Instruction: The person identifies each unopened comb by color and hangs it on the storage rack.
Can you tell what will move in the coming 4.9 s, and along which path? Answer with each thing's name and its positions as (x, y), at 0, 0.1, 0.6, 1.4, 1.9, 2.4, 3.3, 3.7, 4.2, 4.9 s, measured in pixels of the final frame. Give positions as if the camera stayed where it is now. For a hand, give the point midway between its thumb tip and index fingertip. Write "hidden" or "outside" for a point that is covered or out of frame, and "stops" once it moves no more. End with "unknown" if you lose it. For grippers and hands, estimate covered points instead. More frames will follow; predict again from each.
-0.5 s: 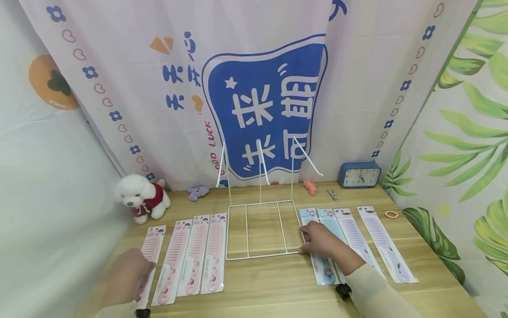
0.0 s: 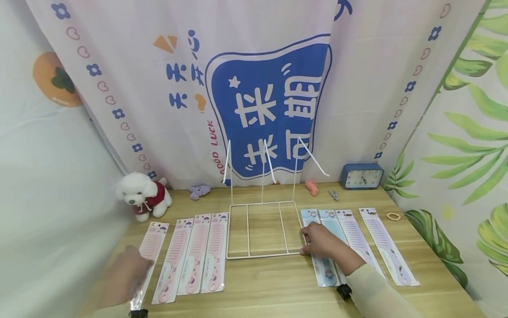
pink packaged comb: (150, 256) (150, 254) (150, 247) (194, 220) (198, 217) (210, 194) (228, 177) (229, 175) stops

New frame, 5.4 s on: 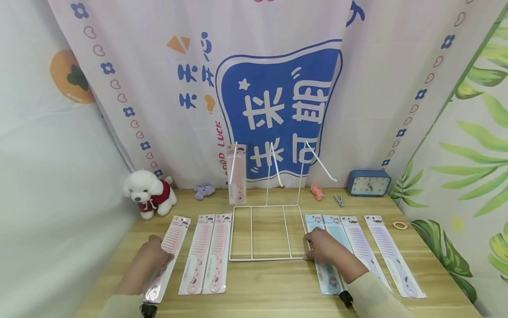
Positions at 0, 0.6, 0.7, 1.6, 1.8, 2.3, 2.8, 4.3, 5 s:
pink packaged comb: (168, 257) (170, 240) (177, 234) (213, 222) (215, 221) (218, 217) (229, 193) (237, 176) (237, 176)
left hand: (157, 248) (165, 229) (169, 226) (200, 220) (201, 219) (207, 213) (216, 189) (201, 223) (183, 251)

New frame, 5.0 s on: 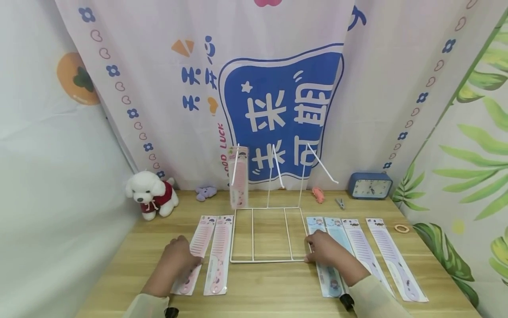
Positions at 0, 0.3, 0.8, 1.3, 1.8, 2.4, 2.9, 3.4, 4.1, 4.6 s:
pink packaged comb: (195, 254) (185, 250) (179, 248) (189, 226) (205, 222) (217, 218) (218, 216) (229, 196) (236, 185) (238, 183)
left hand: (185, 252) (171, 251) (163, 245) (175, 230) (193, 227) (201, 224) (204, 217) (213, 202) (222, 200) (221, 201)

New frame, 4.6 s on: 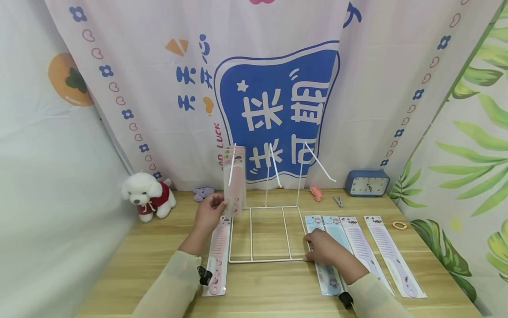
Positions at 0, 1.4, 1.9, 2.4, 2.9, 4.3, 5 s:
pink packaged comb: (217, 256) (191, 260) (187, 252) (189, 233) (200, 222) (219, 220) (230, 202)
left hand: (219, 201) (179, 244) (177, 237) (179, 221) (188, 216) (208, 212) (217, 195)

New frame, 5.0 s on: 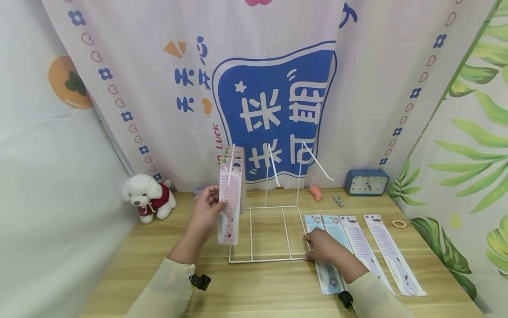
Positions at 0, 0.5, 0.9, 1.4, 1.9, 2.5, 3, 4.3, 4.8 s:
pink packaged comb: (229, 202) (233, 191) stops
left hand: (217, 196) (223, 196) (223, 196) (223, 197) (223, 198) (222, 225) (227, 248) stops
right hand: (296, 247) (296, 247) (296, 247) (297, 248) (296, 247) (298, 252) (298, 253) (381, 238) unknown

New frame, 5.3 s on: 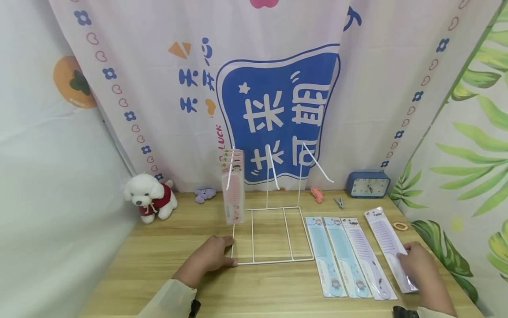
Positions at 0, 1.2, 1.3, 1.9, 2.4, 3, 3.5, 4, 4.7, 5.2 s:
purple packaged comb: hidden (333, 211) (323, 214) (294, 221) (291, 219) (275, 193) (268, 185) stops

